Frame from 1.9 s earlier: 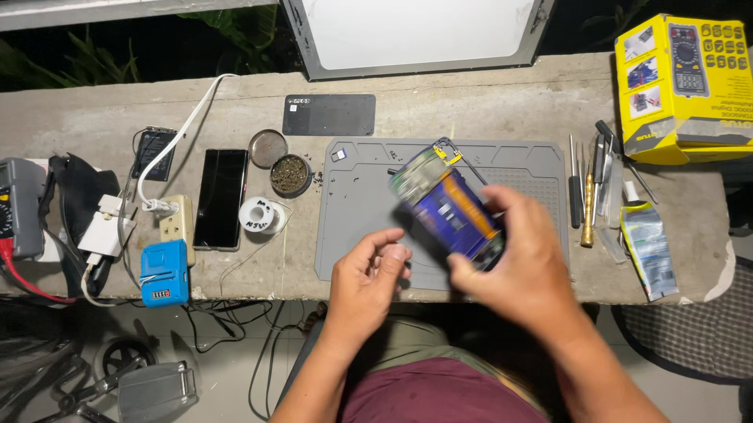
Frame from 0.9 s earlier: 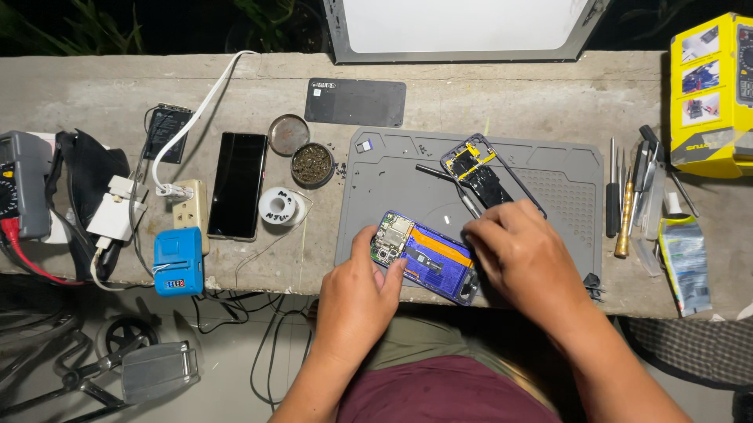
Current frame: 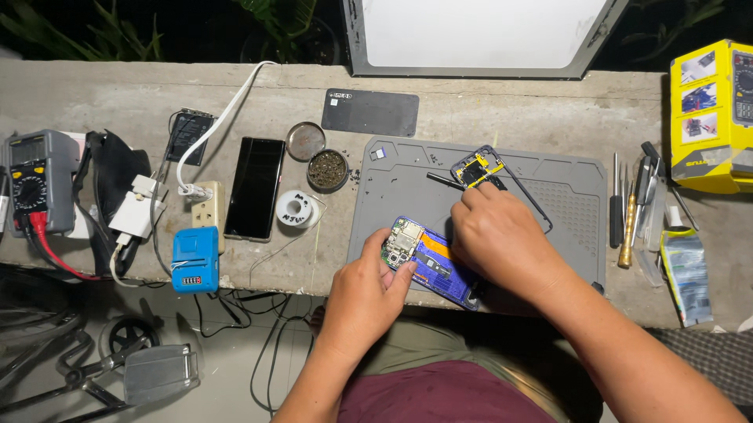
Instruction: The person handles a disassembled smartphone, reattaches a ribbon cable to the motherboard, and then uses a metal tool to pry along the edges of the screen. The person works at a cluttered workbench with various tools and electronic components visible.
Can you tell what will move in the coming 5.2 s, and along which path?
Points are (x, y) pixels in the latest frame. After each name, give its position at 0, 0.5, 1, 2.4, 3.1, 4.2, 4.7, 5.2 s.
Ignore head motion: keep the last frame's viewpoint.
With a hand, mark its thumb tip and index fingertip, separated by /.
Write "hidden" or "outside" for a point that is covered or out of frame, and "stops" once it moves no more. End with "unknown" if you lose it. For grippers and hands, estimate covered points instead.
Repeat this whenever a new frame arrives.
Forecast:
left hand: (410, 266)/(390, 231) (384, 235)/(380, 216) (386, 185)/(388, 184) (338, 194)/(338, 201) (344, 212)/(341, 215) stops
right hand: (462, 228)/(471, 232) (424, 210)/(442, 224) (418, 199)/(415, 196) (374, 177)/(379, 179) (359, 167)/(364, 165) (368, 194)/(370, 192) (353, 163)/(357, 163) (370, 166)/(364, 164)

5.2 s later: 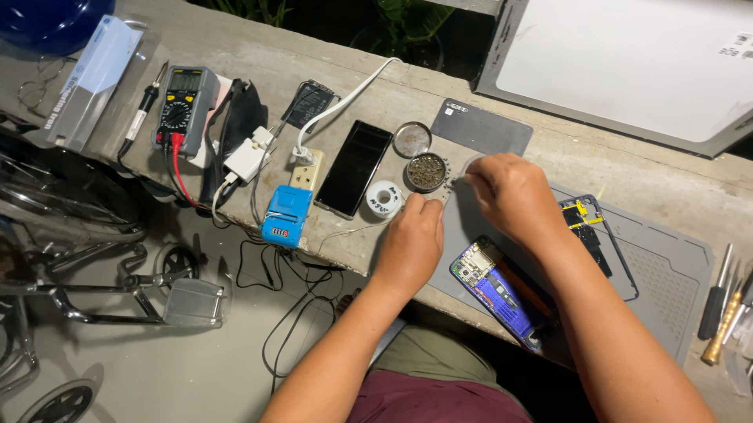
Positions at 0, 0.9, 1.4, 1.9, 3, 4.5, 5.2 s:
opened smartphone with purple interior and orange ribbon cable: (501, 293) (520, 297) stops
phone midframe with black film: (594, 248) (594, 248) (594, 248) (594, 248) (578, 254) (621, 199) (615, 143)
left hand: (438, 214)/(437, 212) (529, 342)/(561, 292) (521, 341)/(566, 293) (519, 339)/(563, 291) (555, 321)/(559, 288) (548, 319)/(556, 289) (546, 318)/(556, 289)
right hand: (477, 179)/(472, 176) (614, 325)/(608, 310) (620, 335)/(624, 328) (591, 322)/(601, 321) (626, 275)/(640, 279) (686, 220)/(666, 215) (659, 171)/(661, 165)

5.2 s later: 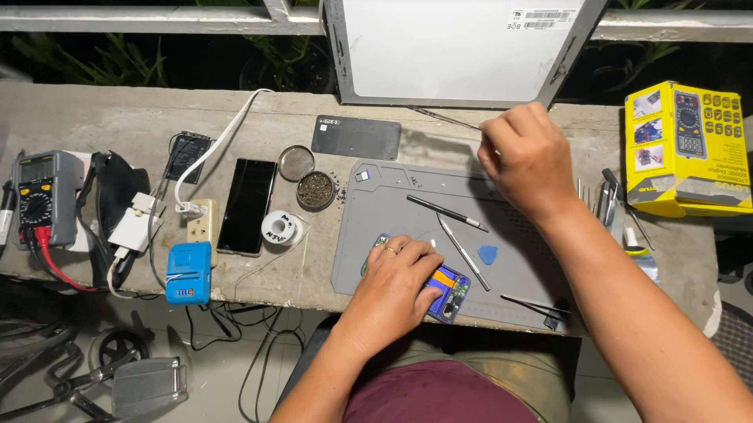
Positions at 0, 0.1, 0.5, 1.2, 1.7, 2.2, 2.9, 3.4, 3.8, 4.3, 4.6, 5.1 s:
phone midframe with black film: (456, 121) (446, 122) (384, 137) (396, 142) stops
black-handled craft knife: (447, 213) (447, 213) (447, 213) (447, 213) (447, 213) (447, 213) (450, 211) (465, 238) (457, 248) (507, 227) (610, 215) (611, 206)
silver craft knife: (464, 253) (464, 253) (464, 253) (464, 253) (464, 253) (464, 253) (457, 236) (458, 239) (458, 242) (512, 224) (615, 211) (622, 209)
dark metal tweezers: (535, 307) (535, 307) (535, 307) (541, 304) (544, 302) (539, 278) (545, 272) stops
left hand: (440, 293)/(441, 264) (439, 293)/(440, 264) (438, 294)/(439, 263) (440, 293)/(442, 263) (456, 304)/(457, 261) (454, 295)/(453, 255) (451, 293)/(452, 254) (445, 291)/(449, 255) (446, 289)/(452, 253) (452, 291)/(456, 260) (456, 291)/(456, 258) (447, 291)/(447, 255)
right hand: (490, 138)/(488, 133) (482, 137)/(483, 141) (431, 128)/(427, 141) (472, 222)/(469, 214) (558, 305)/(554, 295) (534, 278)/(532, 275) (463, 220)/(461, 212) (473, 259)/(473, 248) (458, 264)/(474, 259) (500, 251)/(506, 242) (593, 236)/(600, 226) (575, 225)/(589, 219)

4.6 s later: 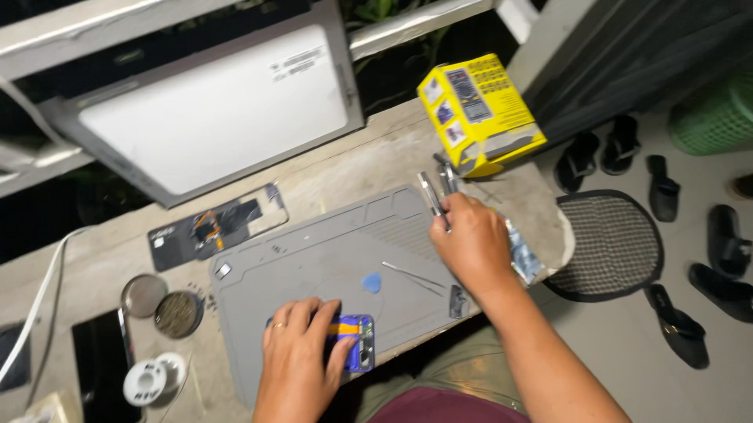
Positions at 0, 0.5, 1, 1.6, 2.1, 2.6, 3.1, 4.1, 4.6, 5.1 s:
silver craft knife: (432, 206) (429, 207) (400, 230) (400, 230) (390, 234) (399, 224) (430, 205) (432, 213) stops
silver and yellow glue tube: (522, 256) (522, 256) (522, 256) (522, 256) (522, 256) (522, 256) (522, 256) (512, 241) (550, 215) (535, 214)
left hand: (354, 338)/(340, 306) (351, 339)/(337, 303) (351, 340)/(337, 308) (351, 343)/(339, 308) (353, 345)/(340, 309) (355, 345)/(341, 310) (355, 348)/(341, 311) (352, 350)/(340, 312) (347, 342)/(337, 308) (329, 338)/(321, 312)
right hand: (444, 221)/(446, 209) (427, 219)/(433, 209) (456, 274)/(453, 269) (460, 294)/(460, 290) (394, 241)/(396, 227) (401, 236)/(400, 218) (437, 219)/(437, 215) (503, 246)/(507, 226) (545, 216)/(545, 203) (521, 216)/(522, 205)

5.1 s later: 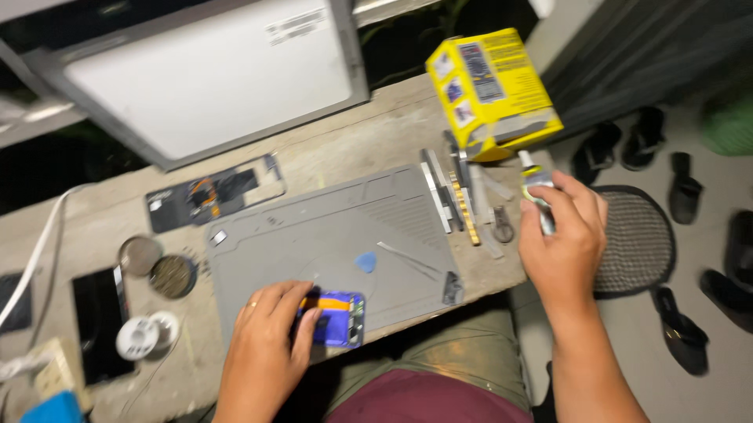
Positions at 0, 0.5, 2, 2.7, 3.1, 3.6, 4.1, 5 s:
opened smartphone with purple interior and orange ribbon cable: (308, 318) (298, 326) (325, 313) (332, 310) (336, 308) (337, 310) (329, 318) (340, 312)
silver and yellow glue tube: (542, 202) (510, 226) stops
left hand: (318, 314)/(312, 287) (243, 356)/(245, 325) (272, 286)/(342, 268) (294, 287)/(350, 273) (298, 285)/(358, 280) (292, 285)/(355, 278) (295, 286)/(347, 283) (301, 279)/(357, 271)
right hand: (528, 204)/(529, 192) (334, 370)/(327, 321) (349, 324)/(351, 307) (323, 298)/(319, 293) (318, 298)/(312, 296) (328, 298)/(327, 291) (325, 293)/(328, 289) (333, 294)/(331, 289)

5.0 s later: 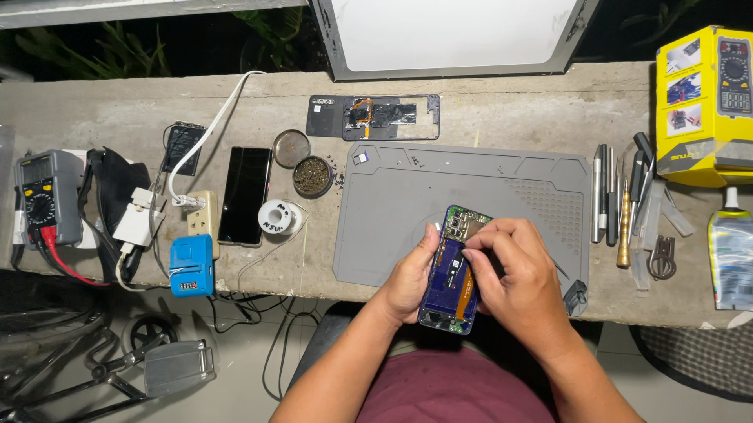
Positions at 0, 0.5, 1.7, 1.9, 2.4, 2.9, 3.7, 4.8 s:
opened smartphone with purple interior and orange ribbon cable: (456, 270) (454, 268) (430, 255) (426, 258) (406, 267) stops
left hand: (433, 224)/(487, 239) (429, 223)/(475, 237) (402, 218)/(450, 237) (394, 222)/(448, 230) (373, 233)/(417, 233) (377, 232)/(420, 233) (373, 230)/(421, 234) (379, 233)/(424, 234)
right hand: (471, 250)/(471, 245) (464, 250)/(468, 248) (431, 252)/(433, 254) (429, 255)/(429, 253) (398, 275)/(394, 265) (404, 274)/(396, 266) (398, 297)/(398, 291) (420, 285)/(415, 281)

